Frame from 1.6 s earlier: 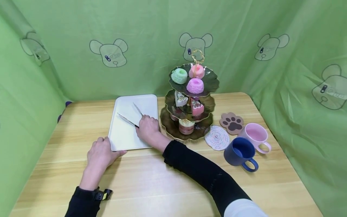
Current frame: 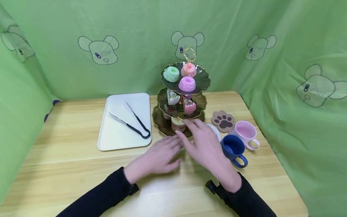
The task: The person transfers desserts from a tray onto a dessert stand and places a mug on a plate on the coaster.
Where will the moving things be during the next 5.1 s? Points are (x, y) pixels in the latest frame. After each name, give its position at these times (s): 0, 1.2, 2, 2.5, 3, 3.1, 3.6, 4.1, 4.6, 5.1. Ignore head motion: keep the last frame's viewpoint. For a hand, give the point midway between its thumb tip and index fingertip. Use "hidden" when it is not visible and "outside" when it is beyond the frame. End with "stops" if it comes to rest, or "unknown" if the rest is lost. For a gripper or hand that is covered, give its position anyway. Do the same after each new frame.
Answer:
round white woven coaster: (214, 133) (206, 135) (206, 135) (204, 136) (201, 138) (203, 136) (205, 137) (201, 143) (185, 151) (167, 155)
left hand: (184, 151) (208, 155) (208, 156) (206, 155) (178, 140) (170, 136) (143, 125) (139, 125) unknown
right hand: (181, 126) (203, 129) (203, 128) (201, 128) (199, 131) (199, 134) (197, 142) (193, 148) (177, 160) (160, 164)

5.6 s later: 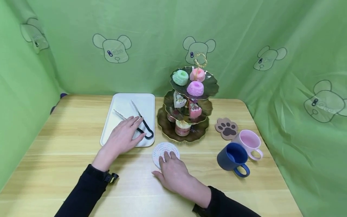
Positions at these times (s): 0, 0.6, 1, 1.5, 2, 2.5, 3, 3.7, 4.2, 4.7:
dark blue mug: (233, 157) (233, 157) (233, 157) (233, 157) (229, 157) (192, 148) (172, 147) stops
right hand: (159, 164) (168, 159) (223, 150) (246, 166) (242, 167) (207, 159) (186, 155) (182, 154) (209, 138) (219, 132)

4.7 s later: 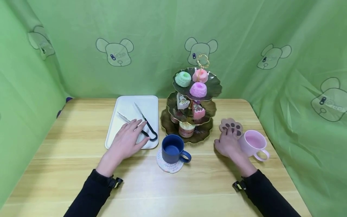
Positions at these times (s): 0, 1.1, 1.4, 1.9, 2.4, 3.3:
brown paw-shaped coaster: (231, 128) (214, 145) (213, 148) (213, 152) stops
right hand: (223, 133) (209, 154) (208, 158) (210, 158) (266, 142) (262, 153)

